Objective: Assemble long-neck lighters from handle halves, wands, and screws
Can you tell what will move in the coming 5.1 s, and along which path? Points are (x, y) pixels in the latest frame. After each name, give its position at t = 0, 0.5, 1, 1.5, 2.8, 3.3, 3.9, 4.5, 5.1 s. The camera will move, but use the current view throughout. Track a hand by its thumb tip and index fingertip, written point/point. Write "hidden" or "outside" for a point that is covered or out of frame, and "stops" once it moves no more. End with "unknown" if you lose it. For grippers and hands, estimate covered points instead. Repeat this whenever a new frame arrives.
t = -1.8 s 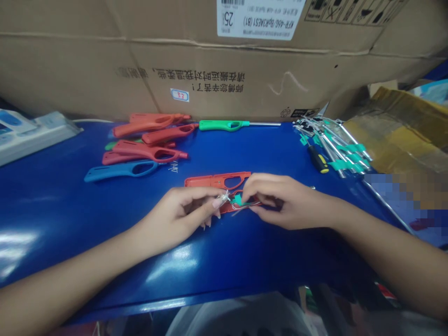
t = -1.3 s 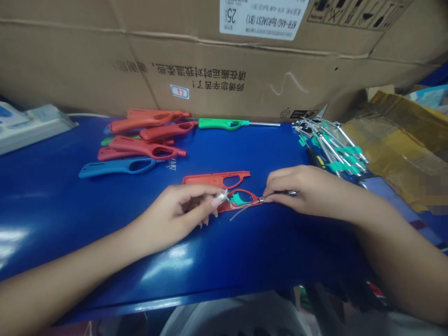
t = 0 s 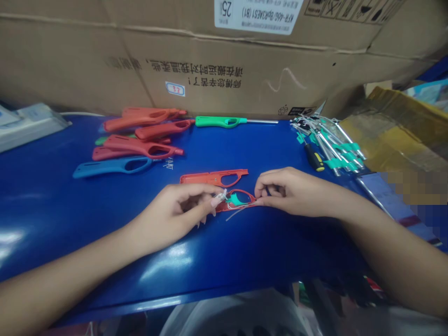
left hand: (223, 203)/(227, 197) (223, 202)/(227, 197) (222, 203)/(226, 197) (224, 209)/(227, 203) (223, 209)/(232, 205) stops
right hand: (254, 202)/(261, 203) (255, 201)/(253, 200) (244, 213)/(240, 214) (241, 202)/(245, 198) (240, 207)/(236, 209) (240, 207)/(237, 210) (237, 202)/(240, 209) stops

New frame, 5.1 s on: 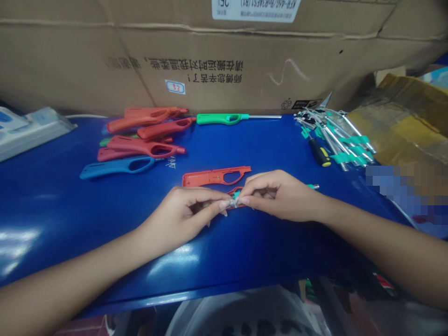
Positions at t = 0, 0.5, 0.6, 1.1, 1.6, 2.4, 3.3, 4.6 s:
left hand: (228, 206)/(234, 204) (230, 204)/(235, 204) (229, 204)/(235, 202) (229, 203)/(234, 204) (230, 203)/(236, 203) (231, 202)/(235, 203) (230, 201)/(234, 202) (221, 212)/(223, 208)
right hand: (239, 202)/(241, 209) (239, 203)/(242, 208) (239, 200)/(243, 205) (238, 200)/(240, 202) (239, 198)/(241, 202) (238, 197)/(240, 201) (238, 197)/(240, 197) (239, 195)/(239, 195)

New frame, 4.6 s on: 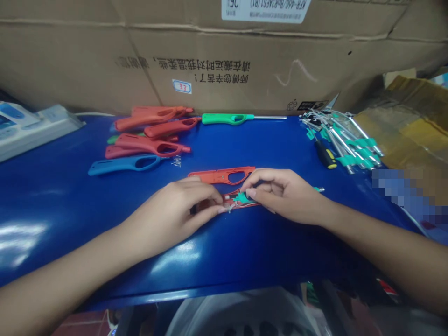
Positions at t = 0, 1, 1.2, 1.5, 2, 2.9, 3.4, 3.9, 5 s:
red lighter body with green trigger and metal wand: (236, 202) (233, 202) (228, 203) (224, 204) (223, 204) (222, 204) (224, 203) (232, 201) (240, 199)
left hand: (226, 211)/(228, 208) (218, 211)/(225, 211) (219, 210)/(225, 210) (220, 210)/(225, 211) (218, 209)/(222, 209) (218, 209)/(222, 211) (218, 209)/(224, 210) (217, 210)/(222, 206) (222, 210)/(244, 204)
right hand: (245, 195)/(244, 195) (249, 196)/(240, 194) (250, 213)/(231, 204) (251, 222)/(230, 211) (250, 229)/(227, 213) (245, 221)/(227, 205) (248, 222)/(228, 204) (262, 198)/(257, 200) (254, 205)/(245, 201)

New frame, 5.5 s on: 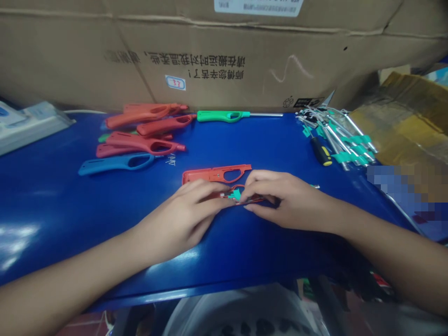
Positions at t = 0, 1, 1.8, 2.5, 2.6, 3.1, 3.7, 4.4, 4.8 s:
red lighter body with green trigger and metal wand: (234, 197) (236, 196) (237, 195) (227, 198) stops
red handle cover half: (216, 175) (216, 175) (216, 175) (224, 169) (227, 165) (225, 183) (224, 195) stops
left hand: (216, 210)/(238, 204) (216, 208)/(239, 202) (216, 206)/(240, 200) (201, 185)/(215, 175) (202, 184)/(215, 170) (208, 198)/(217, 176) (209, 210)/(215, 195) (209, 210)/(214, 198) (210, 210)/(213, 198)
right hand: (250, 206)/(242, 205) (255, 195)/(250, 196) (259, 193)/(266, 194) (258, 175)/(257, 177) (258, 171)/(259, 172) (252, 174)/(247, 169) (243, 202)/(236, 185) (244, 204)/(238, 189) (242, 207)/(238, 189)

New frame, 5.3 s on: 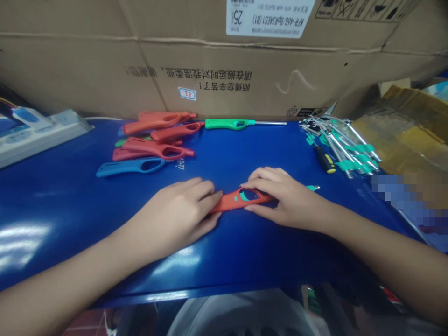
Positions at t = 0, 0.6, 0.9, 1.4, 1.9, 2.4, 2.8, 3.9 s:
red lighter body with green trigger and metal wand: (234, 203) (235, 199) (235, 193) (237, 199) (232, 209) (234, 194) (234, 192) (224, 198)
red handle cover half: (231, 200) (233, 196) (234, 190) (236, 194) (230, 207) (233, 192) (232, 190) (222, 196)
left hand: (218, 211)/(222, 199) (226, 209)/(226, 200) (223, 201)/(221, 198) (228, 213)/(229, 193) (232, 219)/(231, 207) (222, 204)/(222, 192) (218, 200)/(225, 189) (225, 207)/(209, 217)
right hand: (249, 206)/(240, 192) (252, 201)/(251, 197) (255, 195)/(255, 189) (261, 181)/(270, 198) (247, 209)/(237, 204) (262, 192)/(264, 193) (256, 193)/(257, 186) (258, 196)/(259, 193)

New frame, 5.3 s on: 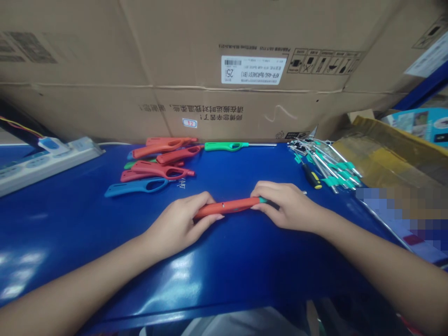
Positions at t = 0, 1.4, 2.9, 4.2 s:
red lighter body with green trigger and metal wand: (227, 207) (230, 205) (230, 215) (239, 213)
red handle cover half: (225, 204) (229, 202) (229, 217) (237, 216)
black and yellow screwdriver: (312, 176) (312, 176) (220, 189) (251, 179)
left hand: (221, 217)/(212, 216) (221, 217)/(223, 203) (219, 225)/(228, 211) (227, 234)/(211, 189)
right hand: (253, 205)/(252, 205) (251, 200)/(254, 203) (216, 188)/(205, 186) (249, 174)/(242, 173)

